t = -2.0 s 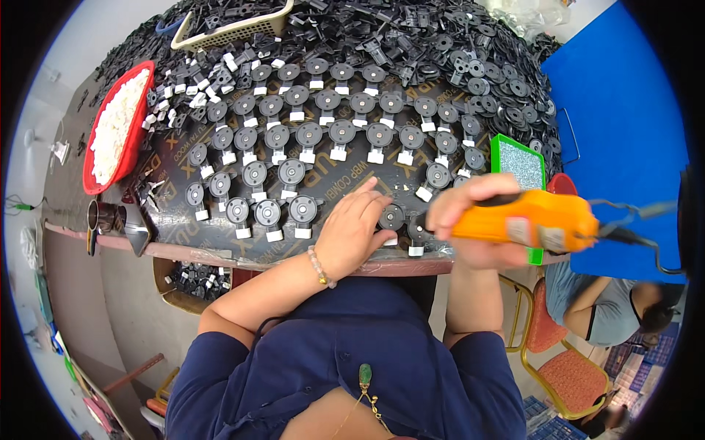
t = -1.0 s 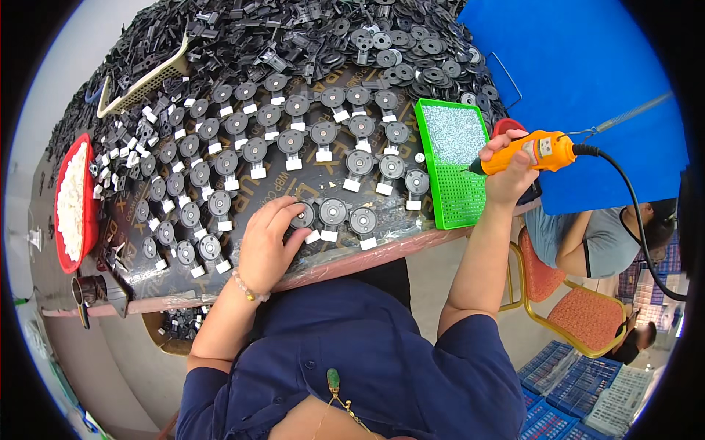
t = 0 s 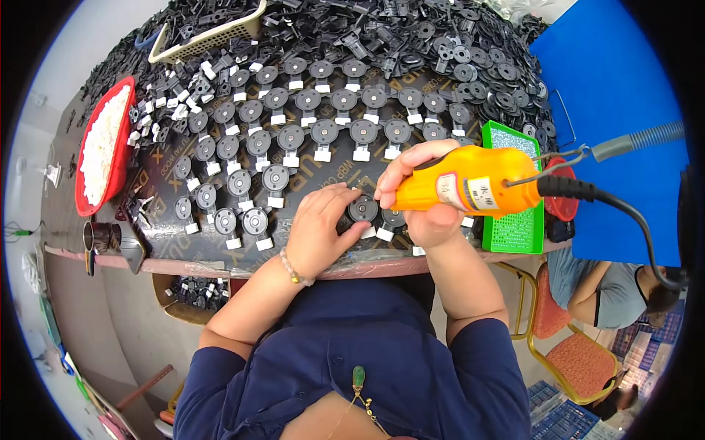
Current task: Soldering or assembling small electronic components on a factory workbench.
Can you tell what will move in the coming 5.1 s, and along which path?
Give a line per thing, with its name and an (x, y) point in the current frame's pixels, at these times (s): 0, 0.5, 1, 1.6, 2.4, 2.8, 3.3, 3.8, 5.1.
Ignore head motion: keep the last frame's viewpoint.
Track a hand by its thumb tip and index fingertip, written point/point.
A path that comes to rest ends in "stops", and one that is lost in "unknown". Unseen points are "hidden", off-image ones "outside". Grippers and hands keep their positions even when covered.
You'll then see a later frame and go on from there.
orange electric screwdriver: (468, 184) (450, 185) (579, 188) (568, 215) (552, 250) (448, 185) (485, 186) (568, 222) (466, 217)
right hand: (453, 226)/(409, 157) (410, 223)/(390, 168) (577, 195)/(561, 168) (565, 226)/(550, 190) (554, 308)/(526, 206) (432, 221)/(390, 164) (482, 229)/(425, 154) (566, 234)/(552, 197) (450, 260)/(408, 187)

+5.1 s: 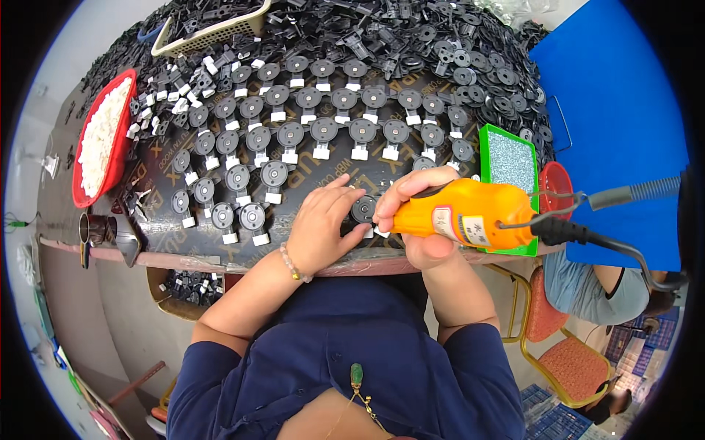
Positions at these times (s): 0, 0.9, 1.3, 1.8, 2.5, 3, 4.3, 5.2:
orange electric screwdriver: (463, 214) (567, 254) (568, 262) (577, 261) (578, 228) (582, 244) (576, 210) (495, 194)
black disc part with white tab: (252, 216) (252, 216) (252, 216) (252, 216) (252, 216) (256, 216) (365, 204) (382, 209)
left hand: (362, 227)/(363, 194) (410, 241)/(409, 191) (397, 225)/(406, 211) (423, 230)/(440, 213) (185, 279)/(181, 270) (250, 246)/(244, 225) (366, 220)/(371, 190) (380, 224)/(383, 195)
right hand: (447, 256)/(406, 185) (576, 300)/(559, 216) (578, 296)/(566, 226) (586, 294)/(577, 225) (592, 249)/(577, 198) (592, 263)/(581, 209) (575, 209)/(568, 186) (494, 231)/(455, 164)

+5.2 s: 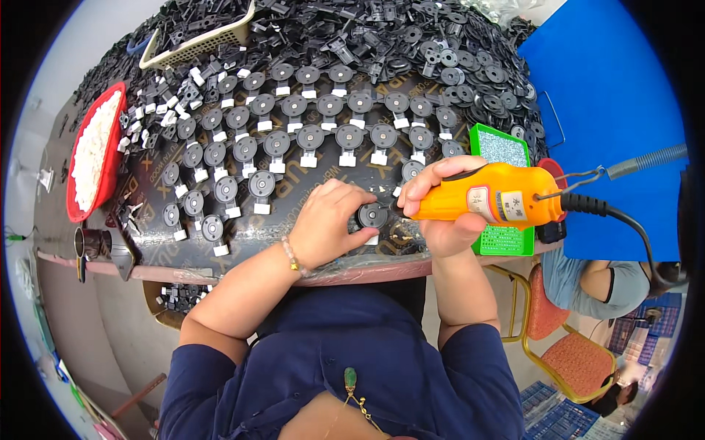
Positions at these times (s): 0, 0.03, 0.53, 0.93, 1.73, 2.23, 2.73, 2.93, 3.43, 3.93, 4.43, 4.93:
orange electric screwdriver: (485, 196) (485, 194) (483, 201) (463, 204) (569, 191) (578, 203) (496, 215) (476, 204) (459, 205) (507, 228) (507, 232) (492, 212)
left hand: (370, 231)/(372, 202) (371, 231)/(372, 202) (371, 231)/(372, 202) (372, 232)/(371, 203) (373, 232)/(375, 201) (376, 234)/(374, 200) (377, 234)/(375, 203) (377, 235)/(374, 204) (376, 234)/(373, 205) (378, 231)/(378, 213) (375, 230)/(375, 222) (375, 235)/(380, 199)
right hand: (485, 235)/(442, 167) (485, 233)/(443, 166) (478, 235)/(439, 169) (431, 238)/(411, 178) (565, 187)/(555, 169) (579, 206)/(569, 178) (489, 259)/(448, 178) (463, 252)/(428, 173) (438, 240)/(403, 177) (510, 290)/(455, 196) (515, 297)/(463, 203) (500, 258)/(442, 188)

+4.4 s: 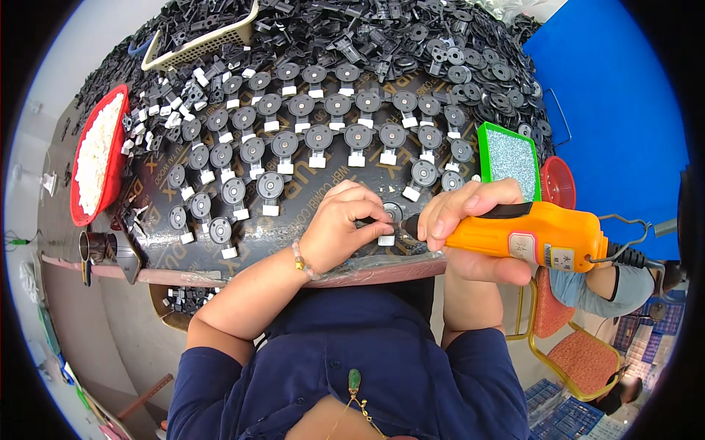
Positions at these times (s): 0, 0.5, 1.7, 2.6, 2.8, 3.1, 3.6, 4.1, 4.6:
orange electric screwdriver: (521, 234) (505, 214) (594, 229) (587, 213) (595, 241) (528, 220) (499, 208) (585, 193) (581, 200)
black disc part with white tab: (389, 217) (390, 217) (332, 197) stops
black disc part with white tab: (424, 173) (424, 173) (425, 172) (399, 214) (400, 213) (402, 216) stops
left hand: (386, 231)/(385, 223) (386, 236)/(391, 199) (422, 229)/(430, 178) (398, 228)/(408, 200) (398, 230)/(402, 194) (399, 232)/(405, 197) stops
right hand: (528, 298)/(478, 205) (514, 260)/(455, 189) (596, 241)/(585, 198) (589, 219)/(579, 189) (600, 260)/(584, 198) (524, 262)/(487, 181) (479, 241)/(450, 180) (581, 201)/(570, 169) (582, 203)/(570, 178)

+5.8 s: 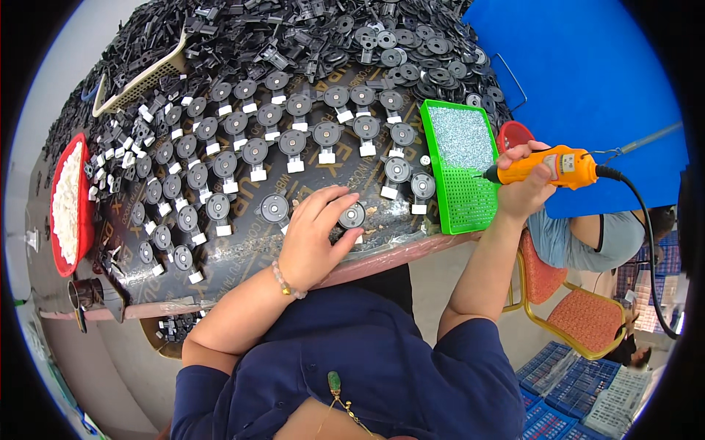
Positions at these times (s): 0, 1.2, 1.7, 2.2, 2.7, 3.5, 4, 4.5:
orange electric screwdriver: (548, 167) (466, 202) (452, 203) (448, 215) (445, 224) (444, 218) (540, 160) (553, 170)
right hand: (545, 169)/(534, 144) (488, 261)/(419, 178) (458, 250)/(399, 184) (441, 271)/(388, 193) (438, 276)/(387, 197) (441, 264)/(391, 195) (537, 158)/(525, 140) (553, 173)/(538, 144)

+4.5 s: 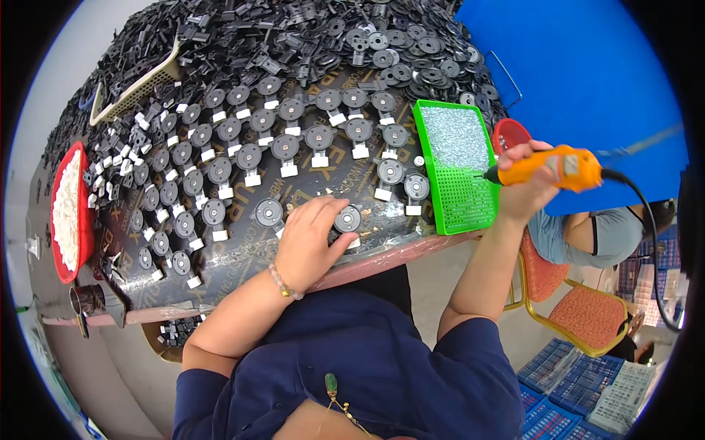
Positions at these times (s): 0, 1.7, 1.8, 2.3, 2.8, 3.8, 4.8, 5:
orange electric screwdriver: (549, 168) (541, 161) (539, 162) (542, 178) (546, 201) (460, 203) (429, 191) (439, 179)
black disc part with white tab: (347, 218) (273, 216) stops
black disc part with white tab: (390, 170) (389, 172) (392, 172) (345, 212) (346, 213) (342, 215) (346, 215) (349, 213)
left hand: (351, 237)/(346, 202) (386, 187)/(391, 171) (385, 188)/(390, 173) (348, 230)/(350, 197) (352, 229)/(345, 197) (350, 220)/(348, 201) (355, 231)/(349, 198) (355, 230)/(348, 198)

